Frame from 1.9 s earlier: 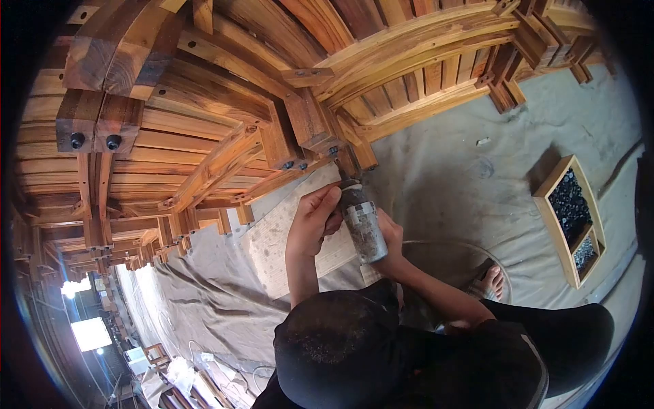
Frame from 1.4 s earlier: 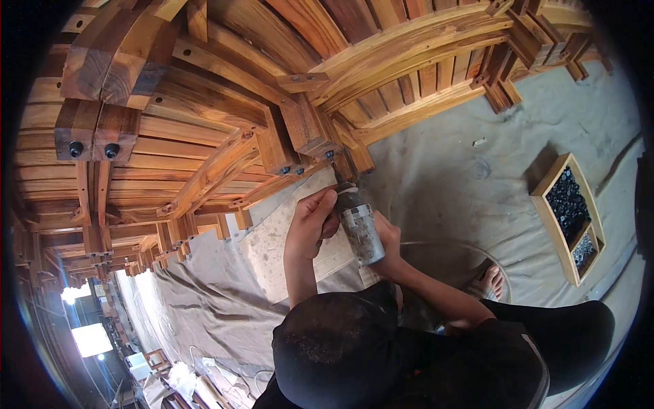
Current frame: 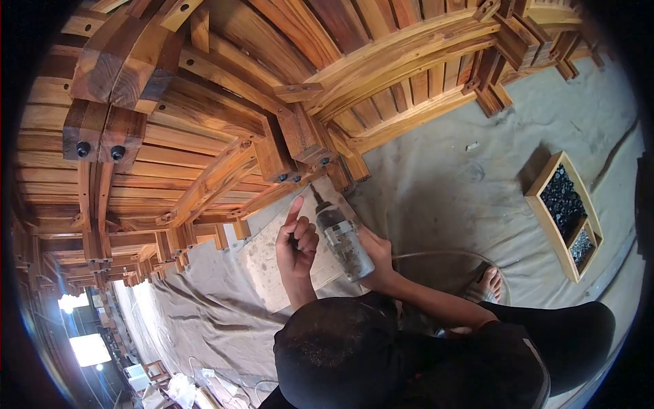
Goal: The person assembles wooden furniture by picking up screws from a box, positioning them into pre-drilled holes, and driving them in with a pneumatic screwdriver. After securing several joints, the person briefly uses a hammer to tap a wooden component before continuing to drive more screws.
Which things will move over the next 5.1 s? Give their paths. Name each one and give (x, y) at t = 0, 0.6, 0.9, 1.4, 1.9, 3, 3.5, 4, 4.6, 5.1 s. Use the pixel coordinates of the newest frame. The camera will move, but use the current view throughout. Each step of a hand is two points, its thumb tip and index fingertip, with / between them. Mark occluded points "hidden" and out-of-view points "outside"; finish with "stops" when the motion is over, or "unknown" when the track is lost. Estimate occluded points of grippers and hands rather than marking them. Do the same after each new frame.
silver pneumatic screwdriver: (342, 240) (334, 248) (336, 252) (349, 244) (416, 207) (419, 211) (393, 227) (372, 240) (369, 242) (375, 209)
handful of black plastic feet: (293, 241) hidden hidden hidden (337, 240) (324, 258) (331, 229) (325, 226) (334, 223) (349, 231)
left hand: (293, 225)/(301, 200) (309, 209)/(324, 186) (316, 204)/(328, 186) (318, 207)/(326, 191) (339, 224)/(341, 210) (316, 244)/(321, 237) (324, 213)/(328, 201) (321, 215)/(325, 197) (324, 204)/(332, 196) (342, 210)/(351, 212)
right hand: (344, 258)/(351, 240) (349, 264)/(350, 239) (354, 266)/(348, 238) (369, 252)/(359, 226) (430, 215)/(424, 197) (437, 219)/(427, 198) (416, 230)/(405, 216) (404, 238)/(386, 227) (404, 242)/(384, 230) (381, 276)/(370, 223)

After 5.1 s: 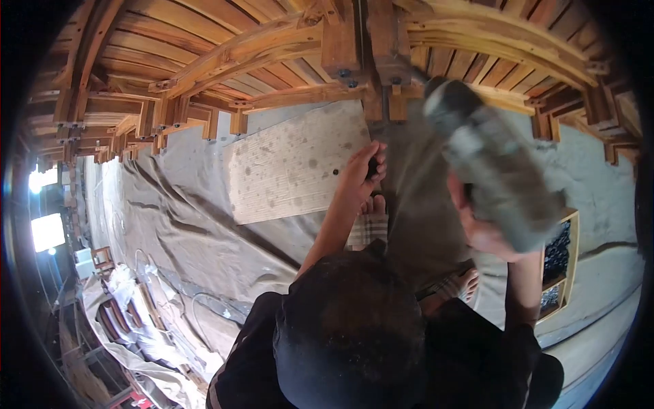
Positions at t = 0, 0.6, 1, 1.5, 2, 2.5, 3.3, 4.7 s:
silver pneumatic screwdriver: (488, 164) hidden (637, 181) (170, 332) (70, 369) hidden (493, 109) (453, 180)
handful of black plastic feet: (372, 168) (378, 166) hidden hidden hidden hidden hidden (369, 183)
left hand: (374, 142)/(382, 149) (381, 144)/(389, 144) (390, 147)/(397, 148) (393, 150)/(400, 152) (391, 150)/(396, 153) (394, 151)/(398, 154) (398, 155)/(402, 158) (375, 158)/(383, 165)
right hand: (466, 243)/(464, 174) (609, 328)/(540, 296) (566, 374)/(499, 316) outside/(377, 305) outside/(297, 338) outside/(223, 320) (496, 270)/(432, 160) (462, 176)/(468, 172)

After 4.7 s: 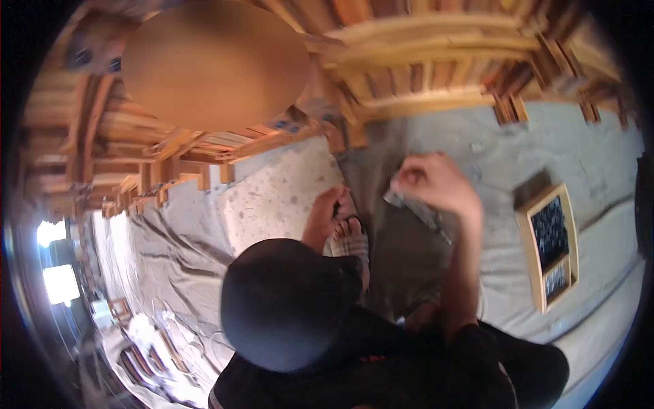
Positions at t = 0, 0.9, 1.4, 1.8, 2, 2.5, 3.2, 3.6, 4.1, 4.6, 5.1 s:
handful of black plastic feet: (336, 210) (300, 197) (279, 190) (299, 194) (302, 193) (289, 198) hidden hidden (295, 192) (306, 203) (316, 214)
left hand: (337, 186)/(346, 191) (262, 235)/(260, 246) (279, 160)/(288, 167) (296, 166)/(303, 172) (302, 166)/(308, 174) (291, 166)/(291, 174) (341, 179)/(336, 195) (359, 237)/(344, 293) (295, 164)/(293, 179) (340, 185)/(348, 194) (362, 188)/(370, 194)
right hand: (400, 186)/(408, 180) outside/(352, 398) (447, 251)/(460, 249) (455, 282)/(466, 284) (457, 286)/(465, 288) (462, 280)/(469, 275) (468, 279)/(470, 278) (467, 274)/(466, 276) (463, 283)/(468, 281) outside/(414, 388) (432, 50)/(438, 79)

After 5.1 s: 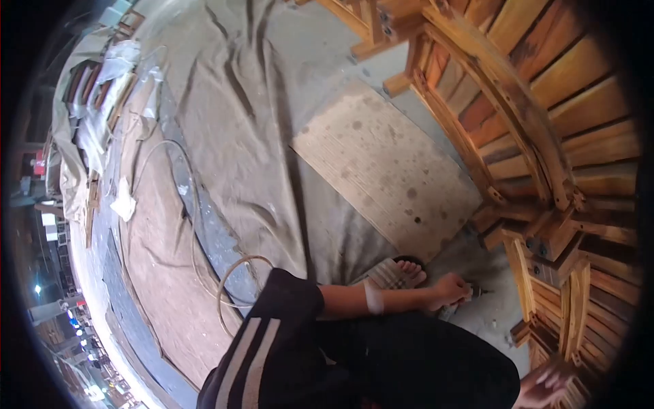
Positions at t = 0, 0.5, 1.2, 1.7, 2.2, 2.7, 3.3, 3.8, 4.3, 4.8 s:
silver pneumatic screwdriver: (470, 292) (470, 292) (459, 291) (460, 291) (457, 295) (457, 295) (457, 295) (457, 292) (462, 293) (456, 305)
stained cardboard sheet: (386, 172) (386, 172) (386, 172) (386, 172) (386, 172) (382, 155) (169, 234) stops
handful of black plastic feet: (440, 264) (429, 271) (429, 255) (429, 243) (453, 270) (462, 291) (486, 306) (490, 287) (468, 270) (470, 267)
left hand: (471, 291)/(467, 297) (439, 275)/(441, 272) (423, 220)/(408, 219) (439, 233)/(433, 241) (466, 261)/(464, 267) (480, 282)/(482, 287) (502, 301)/(501, 307) (508, 279)/(509, 283) (483, 262)/(484, 265) (488, 259)/(481, 267)
right hand: (568, 386)/(559, 385) (476, 307)/(481, 313) (442, 309)/(462, 305) (444, 307)/(463, 304) (438, 259)/(444, 259) (426, 228)/(427, 230) (379, 263)/(374, 259) (460, 296)/(465, 298) (447, 305)/(465, 301) (447, 327)/(464, 312)

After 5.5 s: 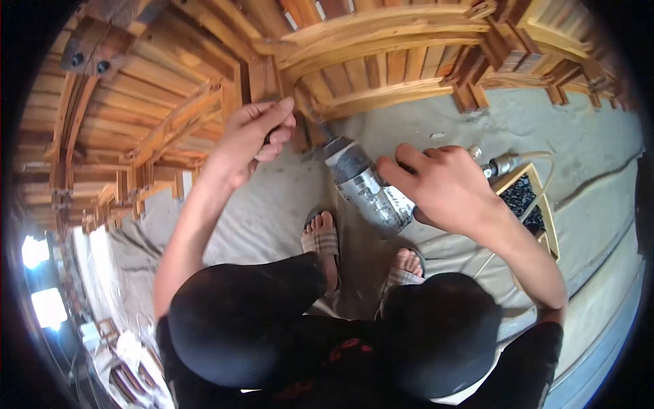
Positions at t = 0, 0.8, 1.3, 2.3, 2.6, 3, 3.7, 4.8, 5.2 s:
silver pneumatic screwdriver: (368, 191) (349, 226) (324, 220) (312, 204) (315, 204) (317, 213) (320, 226) (325, 227) (320, 212)
handful of black plastic feet: (270, 136) hidden hidden (261, 169) (276, 172) (278, 163) (267, 171) (266, 182) (266, 155)
small metal screw: hidden hidden (290, 148) (284, 128) (286, 128) (287, 139) (286, 158) (288, 169) hidden
left hand: (291, 103)/(290, 125) (272, 159)/(280, 178) (284, 133)/(297, 151) (257, 136)/(282, 133) (268, 144)/(290, 146) (272, 143)/(290, 140) (263, 148)/(282, 150) (282, 163)/(289, 164) (287, 147)/(291, 155)
right hand: (413, 187)/(396, 171) (378, 221)/(361, 207) (362, 223)/(339, 202) (349, 209)/(327, 188) (349, 206)/(328, 188) (353, 211)/(331, 196) (355, 222)/(335, 210) (359, 227)/(340, 214) (357, 217)/(335, 201)

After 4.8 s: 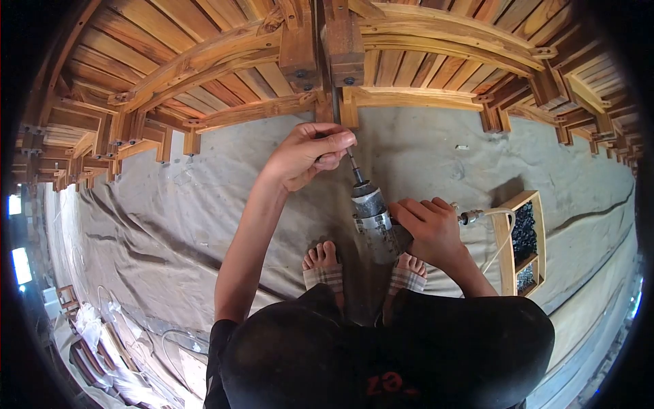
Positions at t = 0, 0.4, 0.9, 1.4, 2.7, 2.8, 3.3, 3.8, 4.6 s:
silver pneumatic screwdriver: (375, 223) (374, 205) (370, 170) (367, 169) (364, 169) (364, 170) (367, 174) (368, 175) (363, 170)
handful of black plastic feet: (319, 156) (326, 122) (334, 90) (330, 90) (317, 96) hidden hidden hidden hidden
small metal screw: (347, 146) hidden hidden hidden (350, 79) (350, 79) (352, 79) (353, 78) (350, 73)
left hand: (348, 137)/(352, 141) (359, 120)/(358, 131) (359, 79)/(350, 85) (356, 80)/(350, 82) (344, 82)/(345, 89) (328, 110)/(329, 119) (357, 229)/(338, 219) (362, 234)/(343, 218) (361, 228)/(340, 214)
right hand: (410, 227)/(397, 210) (411, 216)/(397, 195) (407, 185)/(394, 158) (403, 183)/(391, 155) (399, 186)/(387, 155) (398, 187)/(386, 155) (395, 193)/(380, 154) (399, 191)/(381, 151) (394, 186)/(377, 148)

